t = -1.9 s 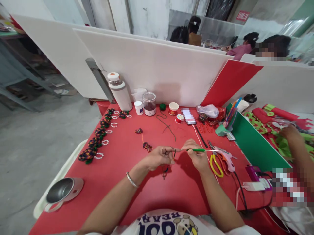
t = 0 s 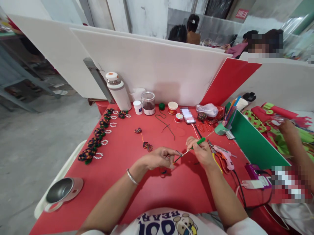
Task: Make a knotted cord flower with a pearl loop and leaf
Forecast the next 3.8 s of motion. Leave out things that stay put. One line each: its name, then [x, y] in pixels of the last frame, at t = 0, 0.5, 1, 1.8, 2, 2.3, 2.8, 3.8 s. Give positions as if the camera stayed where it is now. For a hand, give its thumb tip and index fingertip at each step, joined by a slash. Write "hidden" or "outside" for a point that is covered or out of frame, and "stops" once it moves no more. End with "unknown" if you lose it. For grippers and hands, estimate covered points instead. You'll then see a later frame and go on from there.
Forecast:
green-handled crochet hook: [193, 147] [189, 151] [190, 149] [186, 163] [189, 156] [195, 153] [185, 159] [184, 161]
dark multicolored cord: [174, 163] [175, 155] [173, 152] [174, 149] [172, 150] [171, 151] [174, 148] [173, 146]
left hand: [176, 169]/[182, 159] [180, 165]/[176, 163] [180, 153]/[179, 145] [178, 149]/[176, 139] [176, 152]/[176, 141] [175, 154]/[176, 145] [177, 148]/[174, 136] [178, 146]/[174, 133]
right hand: [193, 144]/[188, 149] [186, 152]/[179, 149] [186, 150]/[181, 150] [176, 154]/[174, 150] [180, 154]/[176, 150] [184, 153]/[180, 151] [176, 152]/[172, 148] [176, 151]/[173, 146]

